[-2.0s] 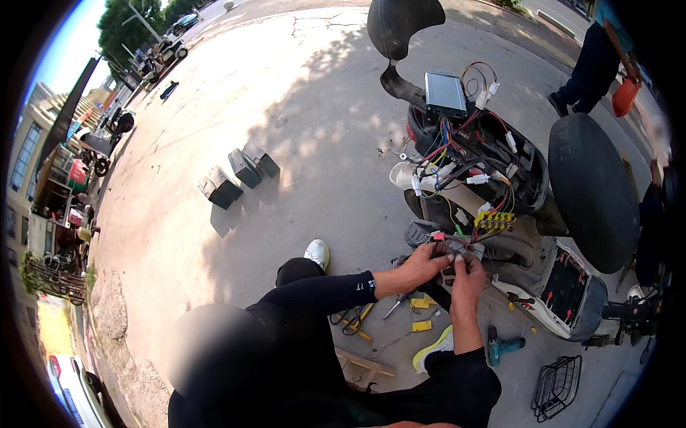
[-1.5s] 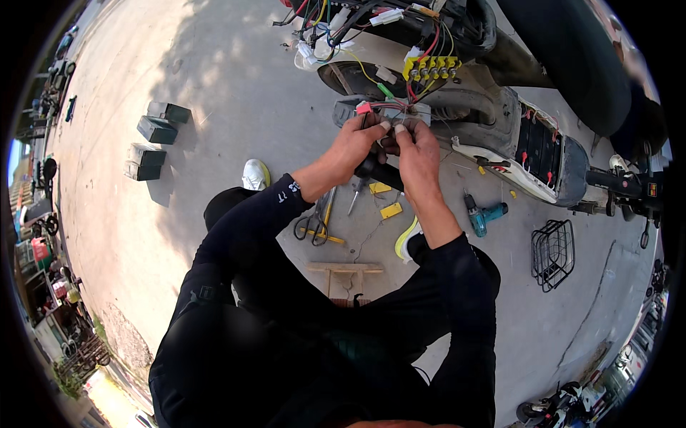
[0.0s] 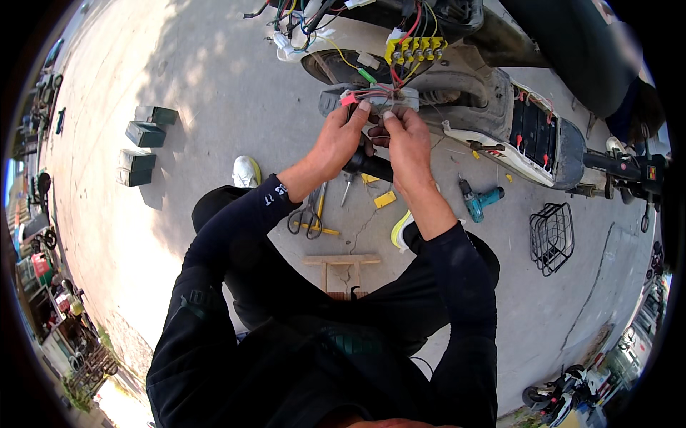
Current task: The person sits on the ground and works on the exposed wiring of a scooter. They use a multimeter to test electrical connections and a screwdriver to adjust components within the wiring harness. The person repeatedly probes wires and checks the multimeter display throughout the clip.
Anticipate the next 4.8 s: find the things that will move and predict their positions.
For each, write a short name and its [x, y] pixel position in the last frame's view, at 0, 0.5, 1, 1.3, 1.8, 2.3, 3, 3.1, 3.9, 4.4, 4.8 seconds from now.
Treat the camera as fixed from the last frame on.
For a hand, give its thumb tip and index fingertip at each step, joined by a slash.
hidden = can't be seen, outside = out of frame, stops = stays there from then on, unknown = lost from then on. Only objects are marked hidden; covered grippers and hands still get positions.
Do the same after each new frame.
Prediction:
black throttle grip with cable: [369, 165] [360, 156] [368, 163] [366, 166] [367, 162] [369, 162] [366, 182] [360, 187] [331, 180] [322, 188] [320, 186]
left hand: [374, 104]/[379, 111] [372, 108]/[376, 111] [368, 106]/[374, 104] [363, 102]/[372, 108] [363, 100]/[369, 110] [370, 104]/[373, 110] [369, 124]/[374, 135] [363, 122]/[369, 134] [330, 115]/[340, 135] [321, 140]/[329, 148] [320, 144]/[325, 155]
right hand: [389, 109]/[383, 112] [378, 112]/[379, 117] [389, 114]/[386, 117] [392, 116]/[390, 121] [399, 115]/[398, 117] [406, 125]/[402, 119] [407, 131]/[407, 122] [403, 129]/[403, 121] [338, 186]/[348, 199] [319, 178]/[310, 203] [306, 192]/[318, 202]

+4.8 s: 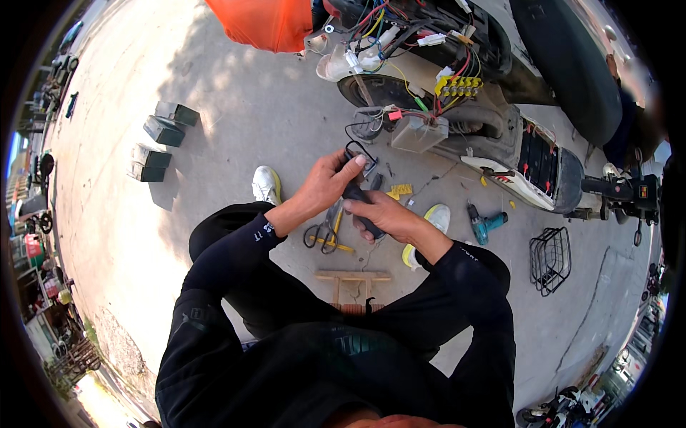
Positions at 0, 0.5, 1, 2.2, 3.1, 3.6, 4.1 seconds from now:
left hand: [362, 159]/[363, 170] [362, 162]/[359, 176] [357, 167]/[355, 181] [362, 174]/[340, 192] stops
right hand: [345, 202]/[351, 214] [343, 211]/[355, 218] [344, 218]/[359, 212] [349, 225]/[359, 216] stops

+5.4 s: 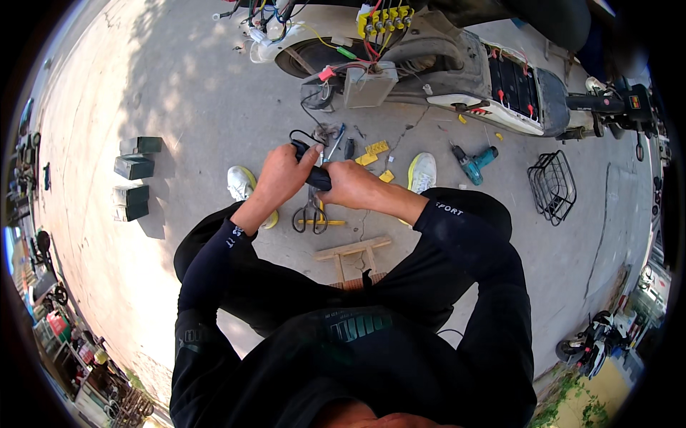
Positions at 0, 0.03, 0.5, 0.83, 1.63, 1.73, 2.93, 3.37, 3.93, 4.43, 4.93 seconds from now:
black throttle grip with cable: [317, 177] [317, 177] [321, 176] [324, 175] [341, 184] [341, 186] [315, 176] [321, 164] [337, 159] [332, 161] [308, 198]
left hand: [319, 148]/[298, 169] [320, 148]/[299, 168] [322, 148]/[299, 167] [326, 147]/[301, 169] [333, 156]/[316, 169] [331, 156]/[316, 169] [308, 138]/[303, 165] [312, 129]/[317, 155] [330, 124]/[326, 149] [323, 130]/[322, 147] [310, 169]/[309, 182]
right hand: [322, 197]/[329, 181] [322, 197]/[329, 181] [325, 198]/[330, 182] [326, 196]/[332, 181] [331, 198]/[338, 194] [332, 199]/[338, 194] [314, 202]/[326, 197] [333, 184]/[339, 174] [337, 173]/[347, 163] [328, 174]/[340, 164] [317, 211]/[325, 202]

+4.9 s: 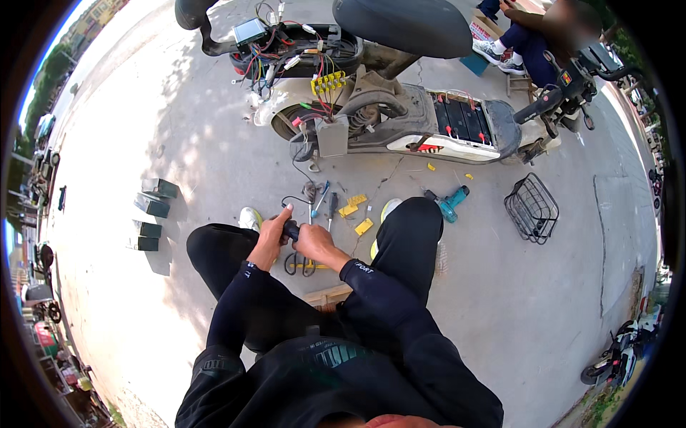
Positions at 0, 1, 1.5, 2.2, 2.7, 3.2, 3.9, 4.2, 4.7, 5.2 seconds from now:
black throttle grip with cable: [290, 230] [312, 234] [298, 255] [289, 258] [256, 237] [266, 220] [281, 210] stops
large black-handled scissors: [300, 262] [300, 262] hidden hidden [300, 260] [310, 247] [348, 248] [381, 202] [371, 170] [364, 161]
left hand: [291, 203]/[292, 216] [303, 209]/[315, 214] [296, 223]/[298, 231] [292, 221]/[295, 222] [272, 202]/[269, 200] [283, 210]/[278, 207] [296, 182]/[287, 184] [301, 177]/[293, 183] [299, 177]/[290, 186] [296, 176]/[288, 185]
right hand: [298, 242]/[306, 236] [310, 254]/[318, 254] [292, 273]/[300, 257] [314, 279]/[321, 277] [306, 276]/[314, 270] [293, 268]/[305, 262] [337, 248]/[343, 252] [362, 200]/[372, 203] [342, 164]/[363, 173] [344, 161]/[365, 172]

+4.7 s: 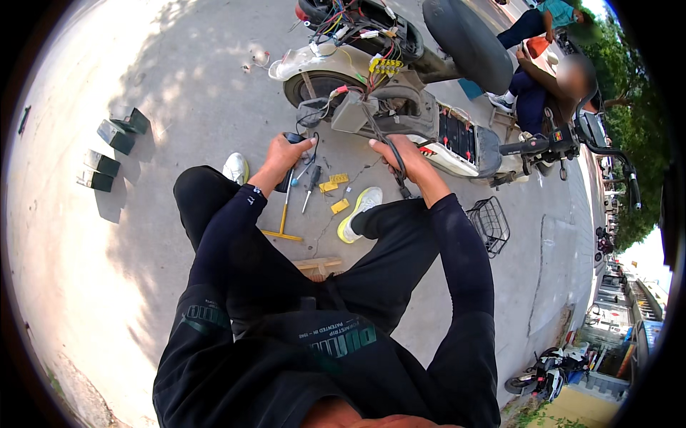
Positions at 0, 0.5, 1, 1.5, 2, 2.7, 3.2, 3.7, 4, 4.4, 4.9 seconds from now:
black throttle grip with cable: [287, 164] [285, 163] [286, 164] [284, 164] [284, 164] [283, 164] [284, 164] [287, 165] [281, 164] [268, 173] [268, 179]
large black-handled scissors: [392, 155] [390, 145] [390, 139] [392, 143] [400, 160] [401, 127] [395, 124] [398, 130] [381, 191] [314, 242] [341, 238]
left hand: [315, 141]/[299, 147] [313, 139]/[298, 146] [313, 140]/[296, 146] [312, 141]/[297, 146] [311, 141]/[295, 146] [310, 141]/[294, 147] [310, 141]/[295, 146] [312, 142]/[295, 147] [306, 141]/[293, 150] [294, 144]/[280, 155] [292, 148]/[281, 157]
right hand: [371, 141]/[383, 156] [373, 139]/[387, 156] [370, 133]/[387, 149] [373, 138]/[392, 152] [383, 151]/[388, 165] [378, 122]/[393, 134] [371, 119]/[384, 131] [375, 127]/[388, 137] [363, 191]/[377, 197] [313, 238]/[319, 237] [287, 197]/[276, 204]

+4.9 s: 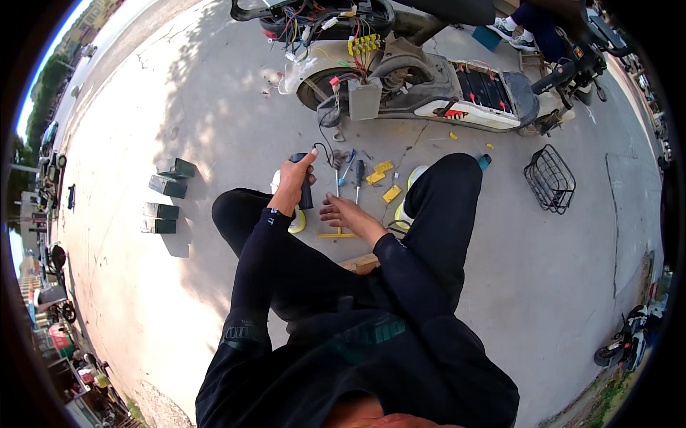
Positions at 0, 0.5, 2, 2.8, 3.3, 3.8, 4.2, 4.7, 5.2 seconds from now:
black throttle grip with cable: [303, 185] [314, 194] [338, 167] [335, 162] [345, 164] [357, 170] [365, 176] [371, 181] [364, 175]
left hand: [317, 151]/[310, 162] [319, 156]/[314, 169] [327, 150]/[342, 153] [325, 140]/[334, 151] [338, 142]/[341, 158] [344, 146]/[349, 168] [349, 154]/[351, 181] [355, 161]/[357, 190] [354, 157]/[352, 185]
right hand: [329, 197]/[323, 207] [316, 190]/[309, 198] [334, 190]/[338, 193] [353, 178]/[357, 176] [365, 178]/[368, 176] [374, 182]/[378, 177] [381, 188]/[384, 182] [379, 195]/[382, 192] [372, 196]/[369, 191]

